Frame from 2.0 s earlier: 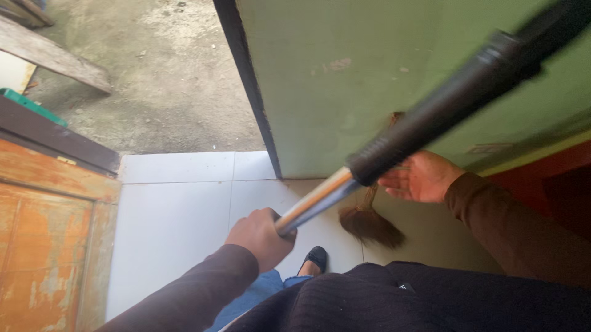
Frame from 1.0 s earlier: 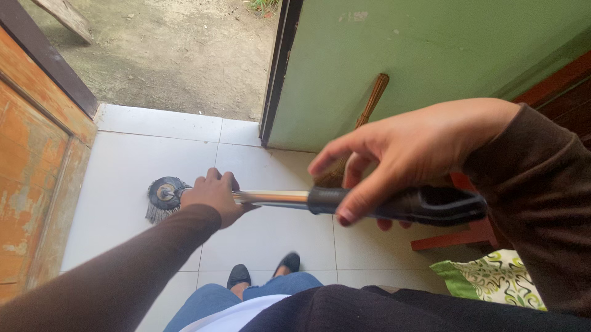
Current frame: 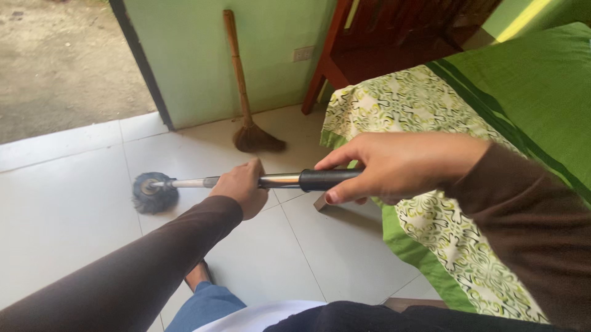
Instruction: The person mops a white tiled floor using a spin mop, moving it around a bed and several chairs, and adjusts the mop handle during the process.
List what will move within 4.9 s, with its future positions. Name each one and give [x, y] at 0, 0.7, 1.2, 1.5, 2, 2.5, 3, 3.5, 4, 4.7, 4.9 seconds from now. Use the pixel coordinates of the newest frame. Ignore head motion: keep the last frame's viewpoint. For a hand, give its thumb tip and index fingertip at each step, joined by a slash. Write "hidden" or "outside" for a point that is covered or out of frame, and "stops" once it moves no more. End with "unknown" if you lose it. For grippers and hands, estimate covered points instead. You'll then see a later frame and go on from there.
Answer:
spin mop with grey head and black grip: [217, 182] [154, 194] [164, 183] [211, 183] [246, 171] [139, 201] [75, 280] [168, 286] [71, 292] outside outside
left hand: [262, 188]/[259, 179] [191, 230]/[174, 199] [181, 206]/[197, 214] [241, 189]/[254, 192] [272, 172]/[276, 178] [187, 205]/[193, 208] [144, 258]/[151, 260] [233, 256]/[233, 261] [138, 258]/[154, 263] [51, 261]/[88, 259] [19, 255]/[60, 253]
right hand: [334, 203]/[319, 184] [230, 196]/[235, 194] [223, 205]/[221, 199] [276, 207]/[283, 216] [273, 231]/[286, 225] [203, 256]/[194, 233] [153, 293]/[171, 287] [272, 294]/[262, 265] [142, 317]/[151, 287] outside/[13, 291] outside

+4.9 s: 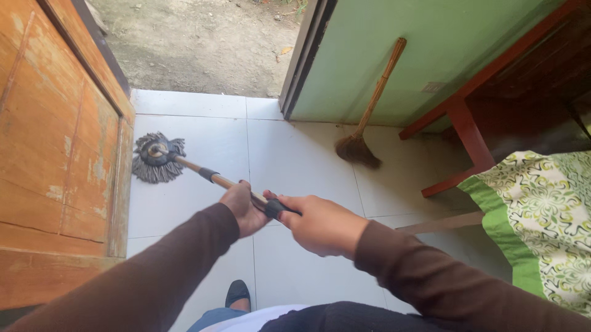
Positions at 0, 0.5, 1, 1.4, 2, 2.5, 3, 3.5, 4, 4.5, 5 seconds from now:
spin mop with grey head and black grip: [219, 180] [210, 155] [190, 140] [225, 139] [236, 143] [206, 165] [255, 217] outside outside [398, 290] [356, 265]
left hand: [245, 182]/[265, 191] [244, 180]/[261, 179] [209, 169]/[220, 167] [228, 192]/[240, 189] [245, 188]/[258, 186] [220, 210]/[229, 210] [297, 263]/[307, 219] outside outside [418, 296]/[405, 291] [390, 266]/[370, 262]
right hand: [281, 216]/[273, 203] [251, 189]/[255, 177] [240, 166]/[238, 158] [274, 164]/[273, 157] [286, 167]/[289, 161] [287, 209]/[271, 192] [371, 282]/[334, 251] outside outside outside outside/[476, 319]

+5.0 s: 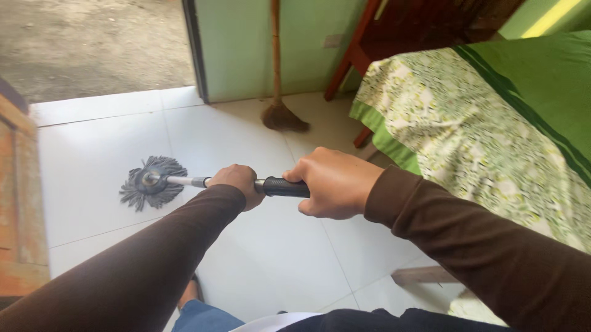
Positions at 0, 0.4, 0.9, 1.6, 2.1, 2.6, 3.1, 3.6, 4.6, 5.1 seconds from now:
spin mop with grey head and black grip: [207, 183] [116, 193] [186, 192] [156, 197] [159, 129] [156, 151] [91, 150] [100, 125] [97, 135] [80, 141]
left hand: [264, 190]/[250, 192] [179, 210]/[166, 200] [251, 196]/[241, 194] [215, 197]/[213, 202] [201, 162]/[202, 162] [220, 162]/[217, 166] [166, 160]/[169, 163] [186, 125]/[181, 127] [163, 157]/[166, 157] [139, 167]/[144, 163]
right hand: [305, 207]/[292, 189] [189, 219]/[190, 209] [289, 195]/[280, 177] [243, 194]/[241, 177] [206, 159]/[215, 157] [235, 158]/[236, 134] [163, 136]/[180, 135] [189, 95]/[193, 95] [157, 143]/[166, 132] [134, 157]/[142, 149]

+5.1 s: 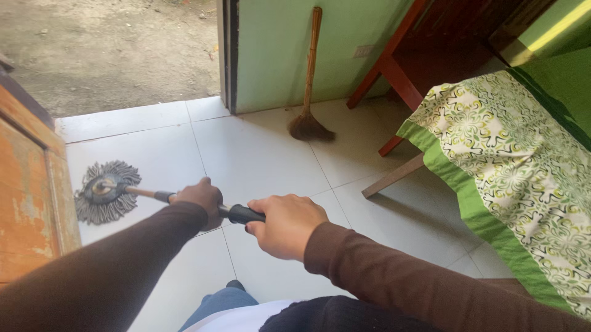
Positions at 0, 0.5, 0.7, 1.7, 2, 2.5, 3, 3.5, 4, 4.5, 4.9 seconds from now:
spin mop with grey head and black grip: [173, 198] [210, 185] [215, 197] [436, 317] [385, 288] [316, 177] [333, 183] [327, 131] [359, 109] [350, 87] [341, 72]
left hand: [217, 214]/[219, 207] [251, 231]/[251, 217] [251, 245]/[254, 225] [461, 310]/[472, 317] [397, 290]/[406, 295] [309, 234]/[315, 230] [359, 187]/[363, 194] [339, 144]/[340, 148] [380, 116]/[384, 121] [362, 100]/[362, 103] [357, 85]/[356, 91]
right hand: [251, 228]/[248, 212] [257, 244]/[263, 240] [267, 264]/[273, 252] outside outside [361, 206]/[354, 196] [443, 220]/[427, 207] [394, 147]/[383, 149] [449, 104]/[435, 111] [419, 83]/[409, 87] [427, 79]/[399, 64]

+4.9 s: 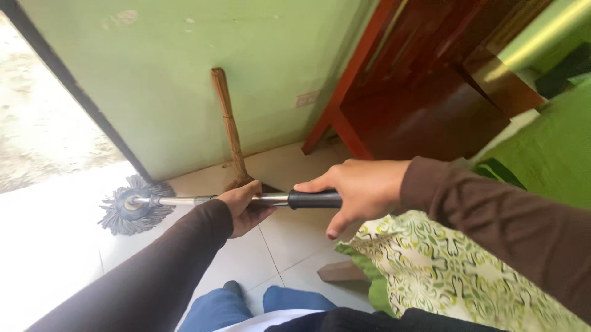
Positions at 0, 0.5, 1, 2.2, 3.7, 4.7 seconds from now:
spin mop with grey head and black grip: [211, 199] [245, 200] [280, 178] [119, 270] outside [122, 213]
left hand: [263, 189]/[266, 195] [281, 187]/[285, 195] [324, 156]/[330, 165] [180, 237]/[183, 240] [64, 267]/[72, 261] [182, 202]/[180, 206]
right hand: [333, 241]/[298, 191] [346, 201]/[328, 184] [409, 162]/[392, 151] [212, 247]/[197, 232] [49, 282]/[49, 264] [166, 257]/[180, 246]

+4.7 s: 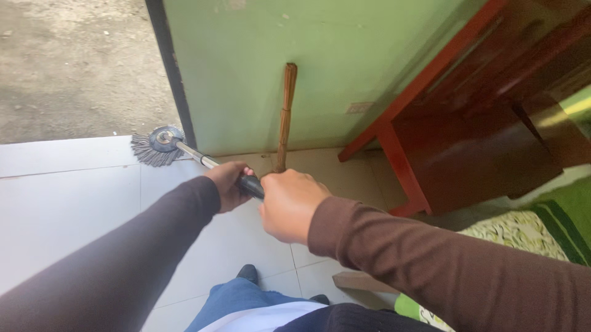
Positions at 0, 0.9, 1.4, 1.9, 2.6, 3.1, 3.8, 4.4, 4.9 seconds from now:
spin mop with grey head and black grip: [208, 162] outside outside outside hidden hidden hidden hidden hidden
left hand: [247, 165]/[246, 169] outside outside outside outside outside unknown
right hand: [265, 209]/[272, 202] outside outside unknown

